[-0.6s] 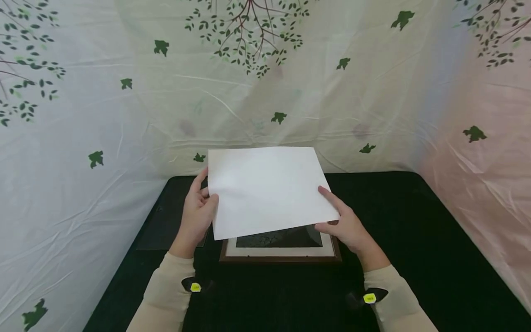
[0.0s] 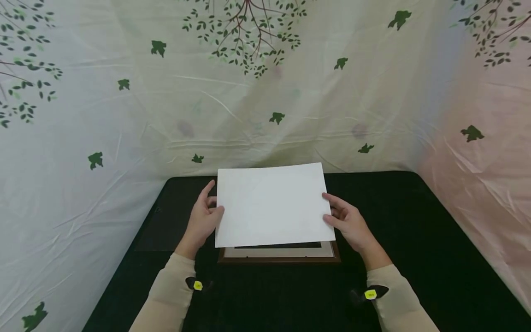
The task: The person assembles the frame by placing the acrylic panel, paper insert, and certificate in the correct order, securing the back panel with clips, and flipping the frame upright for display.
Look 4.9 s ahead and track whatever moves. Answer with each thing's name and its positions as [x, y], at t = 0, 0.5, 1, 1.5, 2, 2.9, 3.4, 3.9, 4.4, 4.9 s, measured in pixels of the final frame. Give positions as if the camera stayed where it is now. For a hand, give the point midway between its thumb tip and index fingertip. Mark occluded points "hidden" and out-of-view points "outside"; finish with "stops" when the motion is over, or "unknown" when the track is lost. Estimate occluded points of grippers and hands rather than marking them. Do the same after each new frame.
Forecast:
white paper sheet: [273, 206] [276, 217] [276, 219] [276, 222] [275, 228] [270, 235] [272, 229] stops
left hand: [220, 193] [230, 203] [234, 208] [236, 215] [244, 229] [241, 241] [244, 236] [238, 232] [188, 228] [174, 233]
right hand: [323, 205] [321, 214] [321, 220] [320, 220] [320, 228] unknown

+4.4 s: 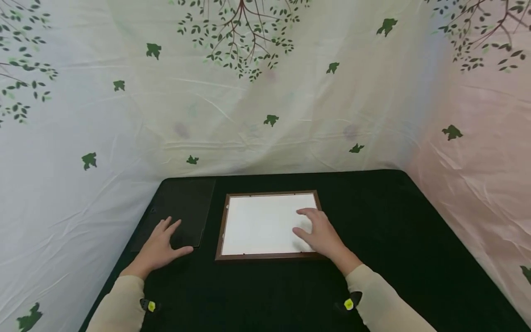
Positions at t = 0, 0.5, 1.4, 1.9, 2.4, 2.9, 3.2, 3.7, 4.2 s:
black back panel with stand: [176, 212] [176, 212] [178, 214] [178, 214] [178, 213] [176, 210] [177, 208] [176, 205] [194, 200]
left hand: [187, 234] [171, 241] [168, 241] [168, 239] [160, 231] [157, 223] [154, 216] [150, 213] [162, 212]
right hand: [296, 220] [222, 241] [194, 249] [195, 250] [197, 246] [200, 245] [199, 245] [200, 241] [229, 224]

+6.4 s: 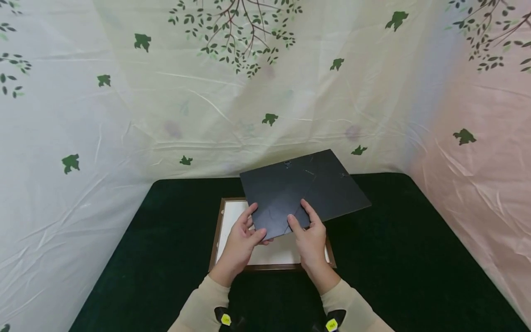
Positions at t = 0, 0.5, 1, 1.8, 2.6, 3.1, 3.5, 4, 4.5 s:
black back panel with stand: [301, 193] [283, 188] [280, 204] [277, 220] [272, 229] stops
left hand: [262, 215] [237, 207] [227, 215] [237, 226] [239, 233] unknown
right hand: [298, 207] [336, 191] [332, 199] [320, 209] [314, 214] [314, 215] [315, 217] [313, 218] [311, 219]

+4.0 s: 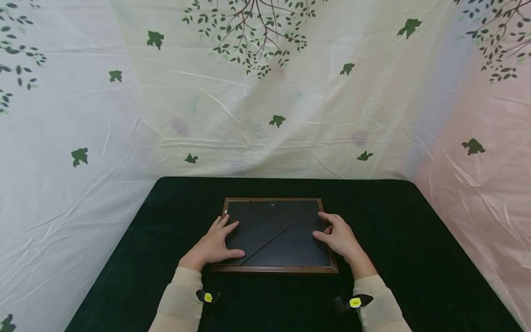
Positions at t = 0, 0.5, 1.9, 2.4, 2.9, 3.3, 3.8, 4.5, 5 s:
right hand: [317, 222] [315, 222] [314, 229] [318, 226] [317, 226] [317, 227] [315, 228] [321, 214] [301, 206]

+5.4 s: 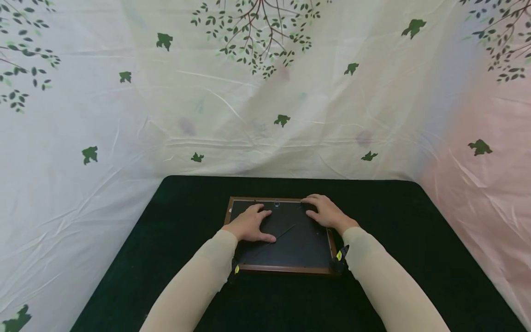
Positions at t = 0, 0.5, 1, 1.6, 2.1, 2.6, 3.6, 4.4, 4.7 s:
left hand: [274, 225] [275, 224] [275, 224] [263, 247] [256, 252] unknown
right hand: [304, 207] [305, 208] [305, 207] [304, 244] stops

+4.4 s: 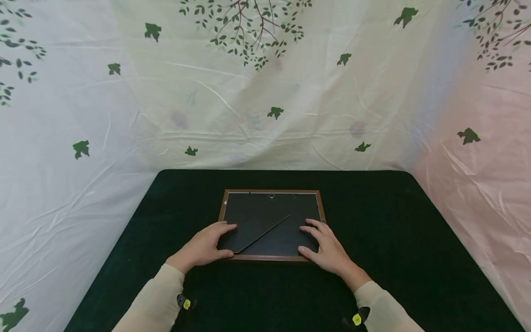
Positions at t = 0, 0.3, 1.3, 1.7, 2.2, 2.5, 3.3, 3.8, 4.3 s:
left hand: [236, 239] [236, 235] [248, 202] [248, 200] [240, 197] [229, 220] [242, 239] [242, 237] [218, 243]

